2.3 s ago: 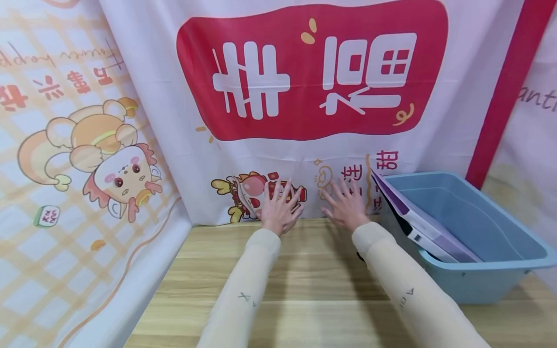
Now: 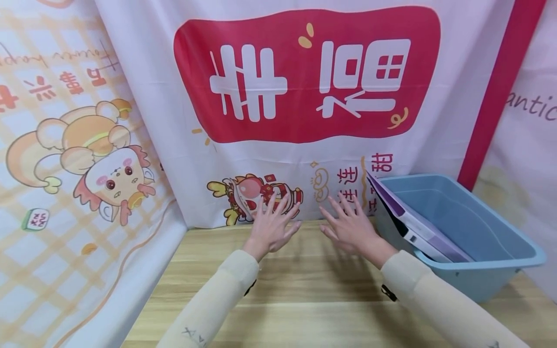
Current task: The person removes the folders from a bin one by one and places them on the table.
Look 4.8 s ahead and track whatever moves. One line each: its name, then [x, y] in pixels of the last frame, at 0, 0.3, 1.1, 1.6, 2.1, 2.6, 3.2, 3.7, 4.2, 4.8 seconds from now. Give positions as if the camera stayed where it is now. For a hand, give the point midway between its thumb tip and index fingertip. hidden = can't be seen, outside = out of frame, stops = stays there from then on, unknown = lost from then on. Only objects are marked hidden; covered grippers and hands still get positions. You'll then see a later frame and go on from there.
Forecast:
left hand: [296, 213] [298, 216] [300, 222] [303, 226] [302, 229] [304, 230] [306, 229] [309, 227] [313, 227] [318, 221]
right hand: [316, 217] [318, 221] [321, 230] [324, 234] [327, 238] unknown

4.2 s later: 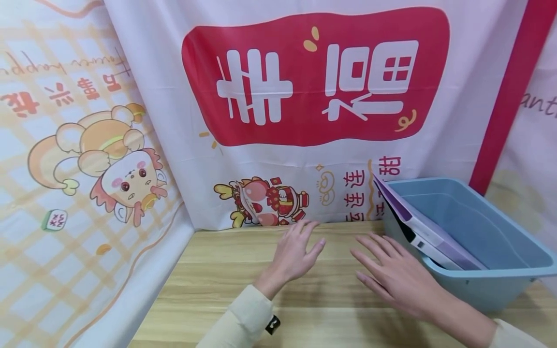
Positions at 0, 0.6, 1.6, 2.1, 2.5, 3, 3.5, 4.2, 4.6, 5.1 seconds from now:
light purple folder: [428, 226] [428, 226] [428, 226] [428, 226] [428, 226] [428, 226] [430, 227] [436, 225] [443, 219] [448, 216]
left hand: [318, 230] [323, 224] [352, 215] [372, 210] [378, 210] [391, 212] [396, 211] [404, 205] [416, 201] [425, 200]
right hand: [349, 265] [369, 273] [434, 267] [454, 270] [461, 270] [478, 265] [480, 266] [483, 271] stops

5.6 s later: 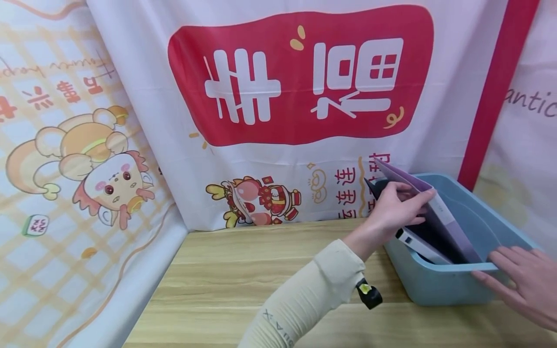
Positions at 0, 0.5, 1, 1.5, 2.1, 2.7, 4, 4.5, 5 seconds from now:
light purple folder: [439, 210] [440, 209] [442, 210] [441, 210] [440, 212] [436, 212] [431, 213] [426, 208] [421, 204]
left hand: [417, 190] [430, 189] [433, 196] [433, 198] [431, 198] [426, 196] [408, 190] [398, 185] [389, 184]

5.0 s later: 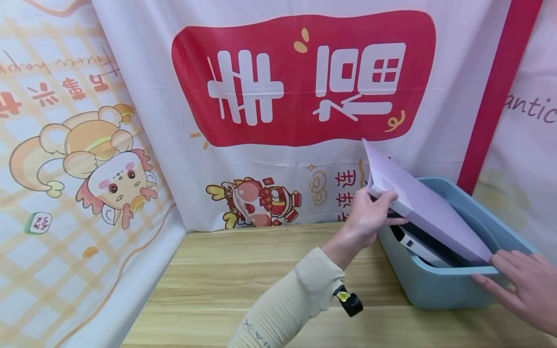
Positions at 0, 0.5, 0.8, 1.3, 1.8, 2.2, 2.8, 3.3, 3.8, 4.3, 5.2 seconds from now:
light purple folder: [423, 206] [416, 203] [408, 201] [401, 199] [398, 197] [390, 192] [379, 187] [369, 184] [359, 182] [348, 182] [326, 182]
left hand: [391, 185] [379, 183] [372, 184] [363, 184] [358, 186] [346, 181] [334, 181] [320, 182] [306, 180] [293, 179] [265, 180]

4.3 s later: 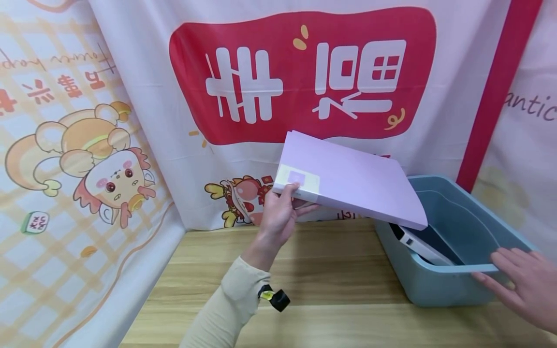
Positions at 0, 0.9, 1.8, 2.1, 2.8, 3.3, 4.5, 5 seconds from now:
light purple folder: [348, 180] [326, 181] [303, 198] [296, 206] [305, 225] [310, 238] [323, 249] [329, 252]
left hand: [293, 177] [265, 178] [241, 193] [237, 196] [240, 204] [247, 208] [263, 209] [271, 211]

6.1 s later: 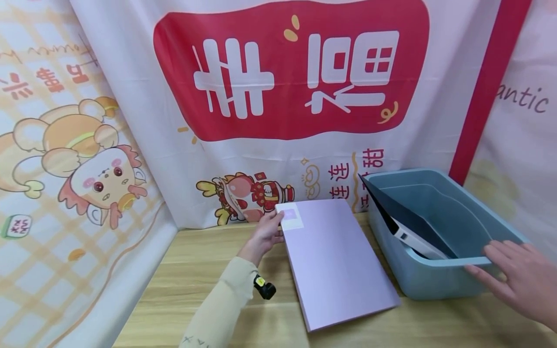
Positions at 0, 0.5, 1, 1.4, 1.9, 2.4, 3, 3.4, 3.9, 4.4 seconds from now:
light purple folder: [335, 258] [340, 260] [343, 265] stops
left hand: [281, 210] [286, 213] [291, 217] [293, 225] [293, 226] [295, 234] [297, 238] [296, 239] [294, 236] [296, 228]

